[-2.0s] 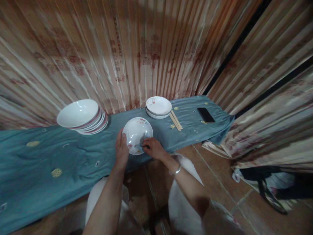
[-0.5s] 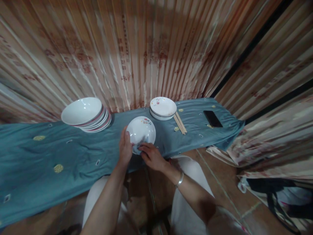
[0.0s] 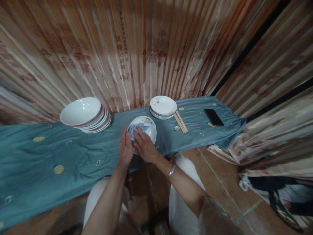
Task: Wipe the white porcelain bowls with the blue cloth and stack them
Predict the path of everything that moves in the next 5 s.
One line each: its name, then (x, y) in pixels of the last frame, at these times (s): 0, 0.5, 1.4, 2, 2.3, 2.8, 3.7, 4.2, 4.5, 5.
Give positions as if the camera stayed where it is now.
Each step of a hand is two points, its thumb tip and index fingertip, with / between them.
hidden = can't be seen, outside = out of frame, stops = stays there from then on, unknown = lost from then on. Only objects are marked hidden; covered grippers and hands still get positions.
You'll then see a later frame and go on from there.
shallow white floral bowl: (142, 134) (141, 135) (142, 135) (141, 135) (141, 135) (139, 135) (139, 137) (136, 136) stops
blue cloth: (137, 130) (146, 137) (143, 122) (151, 136) (141, 146) (138, 145) (146, 143) (167, 123) (150, 121) (130, 124)
left hand: (128, 132)/(129, 126) (127, 132)/(128, 126) (129, 131)/(131, 125) (128, 132)/(130, 126) (126, 134)/(129, 127) (126, 136)/(126, 128) (141, 149)/(137, 147) (131, 139)/(128, 146) (130, 138)/(128, 145) (124, 139)/(124, 141)
right hand: (134, 143)/(132, 132) (138, 152)/(140, 138) (139, 134)/(137, 125) (147, 145)/(147, 141) (141, 154)/(139, 152) (136, 158)/(133, 150) (146, 148)/(145, 142) (170, 120)/(166, 119) (149, 128)/(146, 121) (126, 138)/(121, 127)

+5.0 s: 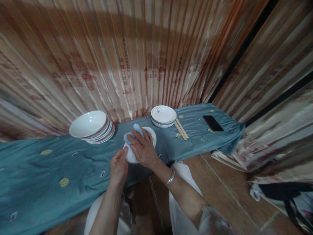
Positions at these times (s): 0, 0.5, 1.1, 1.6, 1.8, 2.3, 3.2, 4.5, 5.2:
shallow white floral bowl: (140, 144) (136, 145) (135, 145) (139, 144) (140, 143) (138, 148) (127, 144) (133, 148) (137, 148)
blue cloth: (134, 134) (149, 137) (150, 140) (153, 134) (154, 132) (140, 127) (136, 128) (140, 147) (143, 152)
left hand: (129, 148)/(128, 150) (125, 148)/(126, 150) (117, 148)/(124, 143) (125, 150)/(129, 148) (122, 148)/(127, 147) (130, 147)/(132, 148) (114, 144)/(118, 144) (123, 147)/(127, 144) (124, 149)/(127, 143)
right hand: (130, 147)/(125, 137) (151, 132)/(148, 128) (151, 133)/(147, 134) (151, 128)/(150, 129) (152, 127)/(150, 128) (140, 127)/(136, 124) (137, 131)/(134, 125) (135, 150)/(136, 137) (142, 164)/(133, 152)

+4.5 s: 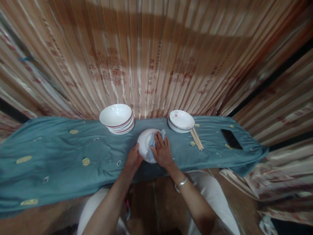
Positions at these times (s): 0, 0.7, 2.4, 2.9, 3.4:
blue cloth: (156, 145) (158, 151) (155, 138) (162, 147) (159, 157)
right hand: (151, 147)/(154, 135) (156, 162)/(149, 149) (156, 131)/(154, 129) (160, 146)/(164, 138) (151, 158)/(160, 148)

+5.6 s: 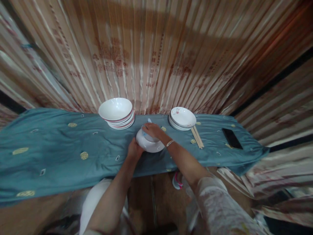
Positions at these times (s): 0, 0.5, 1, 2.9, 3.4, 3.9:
blue cloth: (148, 133) (153, 130) (157, 137) hidden (153, 129) (158, 133)
left hand: (136, 136)/(141, 131) (139, 137)/(141, 133) (140, 138)/(140, 132) (147, 140)/(145, 137) unknown
right hand: (143, 128)/(145, 128) (158, 130)/(155, 126) (158, 142)/(161, 134) unknown

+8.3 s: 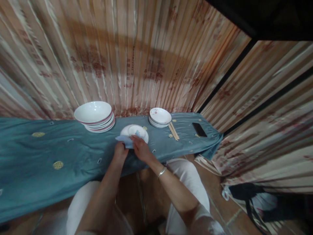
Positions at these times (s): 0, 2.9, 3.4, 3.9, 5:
blue cloth: (127, 140) (166, 126) (167, 127) (148, 138) (108, 111)
right hand: (134, 143)/(129, 137) (167, 119)/(162, 124) (166, 120)/(161, 126) (146, 133)/(143, 134) (107, 113)/(109, 113)

